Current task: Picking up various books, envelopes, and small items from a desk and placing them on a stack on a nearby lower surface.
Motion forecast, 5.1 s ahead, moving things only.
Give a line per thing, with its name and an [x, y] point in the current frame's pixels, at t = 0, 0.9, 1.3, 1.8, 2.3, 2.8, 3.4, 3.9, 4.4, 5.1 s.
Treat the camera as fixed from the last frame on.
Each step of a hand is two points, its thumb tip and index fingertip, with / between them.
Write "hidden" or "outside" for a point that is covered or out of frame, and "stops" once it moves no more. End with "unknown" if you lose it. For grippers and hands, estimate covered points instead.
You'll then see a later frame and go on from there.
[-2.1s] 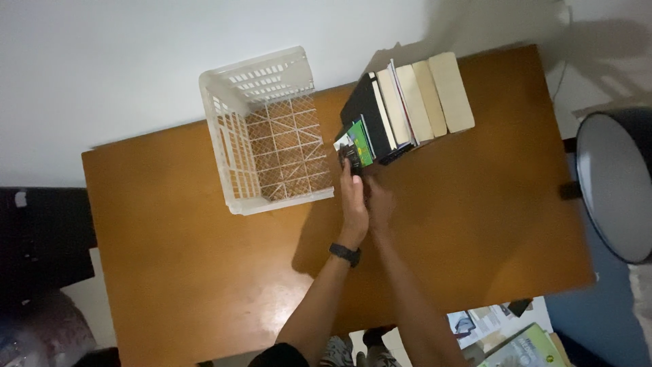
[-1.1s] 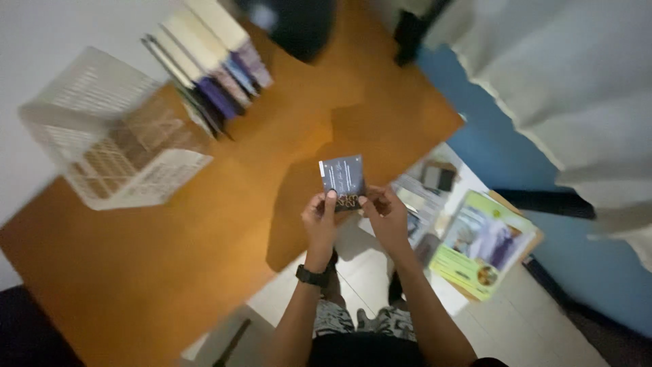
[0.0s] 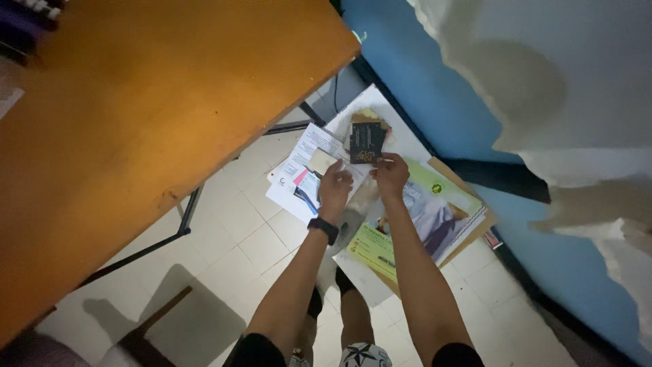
black card with gold print: [367, 143] [362, 155] [362, 155] [362, 155] [362, 155] [362, 155] [362, 155] [362, 155] [362, 155] hidden
small white product booklet: [21, 63] [21, 63] [21, 63] [21, 63] [21, 63] [57, 88] [29, 129] [212, 186] [352, 173] [368, 144]
left hand: [345, 178]/[342, 160] [275, 244]/[275, 231] [119, 278]/[127, 265] [1, 178]/[36, 163] outside outside outside [174, 198]/[185, 203] [299, 195]/[299, 186] [291, 191]/[293, 186]
right hand: [381, 161]/[380, 156] [319, 226]/[318, 216] [146, 280]/[156, 265] [72, 214]/[71, 199] [43, 102]/[52, 92] [100, 107]/[104, 103] outside/[4, 132] [210, 220]/[216, 216] [359, 195]/[363, 192] [359, 180]/[360, 176]

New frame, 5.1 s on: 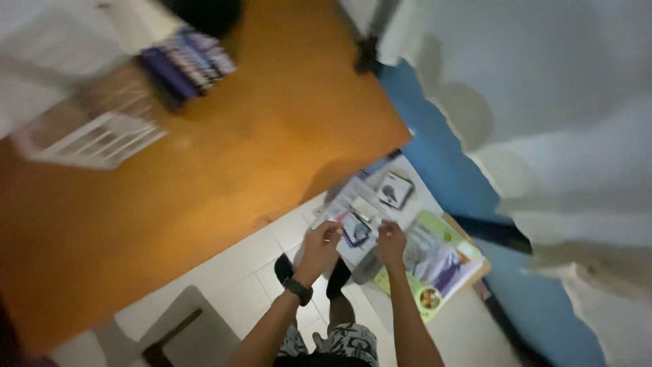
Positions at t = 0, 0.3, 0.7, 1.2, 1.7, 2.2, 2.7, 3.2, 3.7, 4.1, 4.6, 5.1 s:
green Eid Mubarak envelope: [138, 88] [138, 88] [138, 88] [138, 88] [137, 105] [243, 162] [381, 217] [385, 196] [383, 200] stops
left hand: [340, 231]/[340, 228] [282, 227]/[286, 220] [164, 175]/[166, 163] [113, 95]/[125, 92] [107, 113]/[118, 103] [215, 172]/[219, 181] [347, 237]/[347, 227] [335, 247]/[336, 241] [316, 230]/[318, 224] [205, 186]/[209, 180] [132, 98]/[138, 97] [121, 97]/[129, 90]
right hand: [380, 226]/[380, 223] [317, 237]/[317, 230] [214, 205]/[215, 196] [143, 121]/[145, 110] [153, 124]/[160, 117] [250, 174]/[252, 175] [384, 243]/[387, 239] [384, 214]/[389, 210] [361, 230]/[361, 225] [258, 217]/[258, 211] [173, 130]/[176, 122] [180, 122]/[185, 122]

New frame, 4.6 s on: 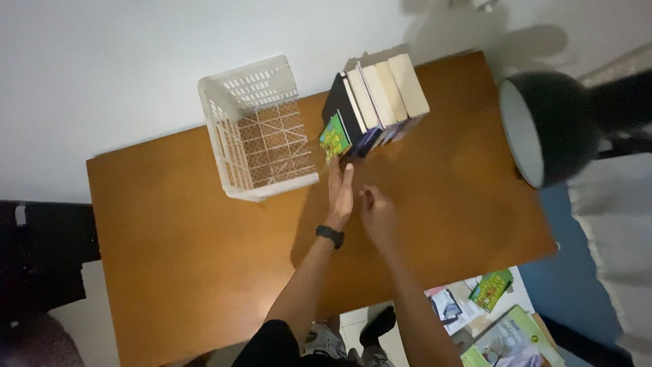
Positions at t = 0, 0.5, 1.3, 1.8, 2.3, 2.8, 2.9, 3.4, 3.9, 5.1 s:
green Eid Mubarak envelope: [334, 138] [337, 141] [352, 170] [460, 266] [499, 300] [495, 275] stops
dark green booklet: hidden hidden [326, 135] [326, 135] [326, 135] [326, 135] [326, 135] [326, 135] [326, 135] [417, 232]
left hand: [349, 165]/[335, 155] [341, 161]/[332, 148] [345, 184]/[338, 175] [432, 274]/[428, 275] [482, 337]/[478, 329] [471, 330]/[471, 323] [475, 327]/[474, 319] [369, 225]/[366, 217] [336, 147]/[328, 140] [406, 235]/[406, 236]
right hand: [364, 194]/[365, 187] [348, 176]/[350, 176] [364, 190]/[366, 187] [454, 293]/[454, 289] [497, 317]/[502, 310] [481, 308]/[493, 301] [485, 317]/[493, 311] [410, 256]/[409, 244] [352, 170]/[355, 162] [437, 243]/[432, 242]

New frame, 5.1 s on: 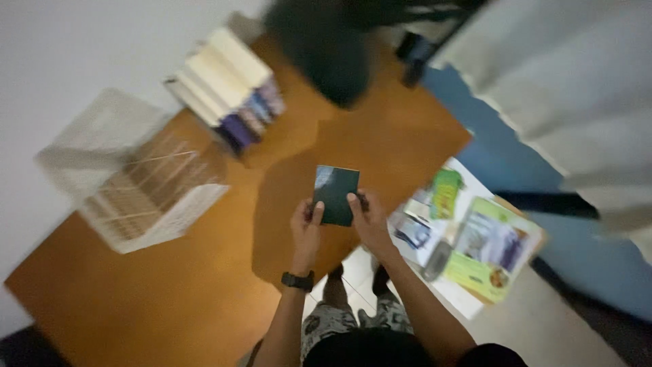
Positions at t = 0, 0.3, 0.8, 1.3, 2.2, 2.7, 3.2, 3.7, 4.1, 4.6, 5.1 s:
dark green booklet: [335, 195] [428, 222] [437, 203] [440, 201] [440, 201] [440, 201] [440, 201] [440, 201] [440, 201] hidden hidden
blue patterned envelope: [172, 127] [172, 127] [172, 127] [172, 127] [172, 127] [180, 125] [201, 137] [320, 178] [440, 220] [437, 201] [428, 198]
left hand: [320, 204]/[323, 204] [418, 230]/[414, 231] [424, 251]/[424, 245] [417, 253]/[417, 247] [219, 153]/[211, 145] [205, 147]/[204, 138] [221, 156]/[211, 145] [307, 192]/[307, 189] [411, 236]/[409, 223] [412, 259]/[413, 249] [357, 227]/[355, 220]
right hand: [351, 198]/[350, 198] [438, 248]/[441, 238] [450, 217]/[450, 209] [449, 232]/[451, 228] [246, 168]/[243, 157] [232, 151]/[233, 144] [235, 157]/[239, 153] [337, 185]/[337, 184] [437, 239]/[442, 227] [444, 211]/[446, 202] [415, 217]/[415, 207]

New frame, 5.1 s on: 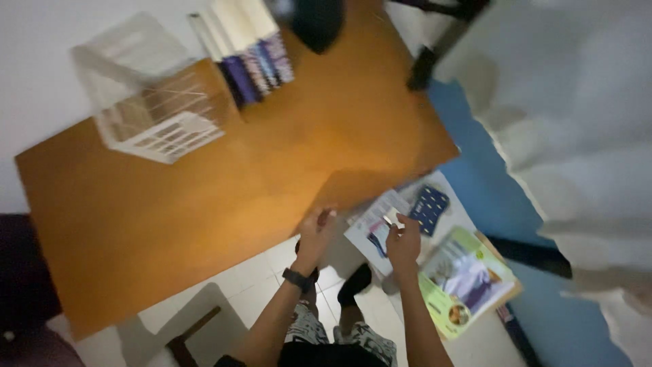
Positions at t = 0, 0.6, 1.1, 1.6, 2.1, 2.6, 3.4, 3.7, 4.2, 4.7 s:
thin orange notebook: [216, 86] [216, 86] [229, 85] [234, 119] [309, 213] [378, 255] [418, 337] [412, 322] [429, 260] [438, 224]
left hand: [333, 214]/[334, 208] [220, 106]/[223, 101] [212, 102]/[219, 96] [224, 133]/[229, 129] [266, 216]/[285, 203] [340, 249]/[362, 236] [381, 308]/[406, 298] [383, 298]/[405, 287] [408, 251]/[413, 249] [406, 239]/[408, 235]
right hand: [394, 226]/[397, 216] [247, 127]/[254, 123] [245, 114]/[250, 109] [241, 137]/[245, 134] [337, 218]/[339, 221] [393, 296]/[400, 275] outside/[432, 358] outside/[428, 349] [439, 292]/[440, 283] [445, 247]/[445, 242]

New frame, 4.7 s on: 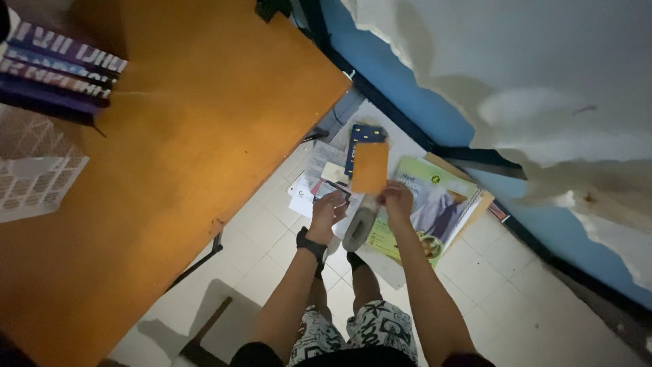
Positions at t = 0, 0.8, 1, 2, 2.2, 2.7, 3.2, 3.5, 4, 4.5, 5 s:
thin orange notebook: [370, 168] [356, 169] stops
black hardcover notebook: [49, 112] [49, 112] [49, 112] [49, 112] [49, 112] [32, 90] [46, 95] [51, 110] [144, 192] [290, 278] [369, 278]
left hand: [338, 198]/[341, 192] [294, 243]/[302, 235] [242, 276]/[251, 266] [23, 182]/[41, 172] outside outside outside outside [47, 202]/[65, 193] [251, 290]/[247, 291] [341, 298]/[339, 285]
right hand: [387, 188]/[386, 184] [354, 205]/[357, 199] [295, 247]/[294, 242] [49, 223]/[23, 206] [5, 162]/outside [12, 137]/outside [14, 129]/[14, 110] [17, 139]/[14, 123] [29, 232]/[62, 220] [300, 319]/[306, 316] [382, 332]/[391, 317]

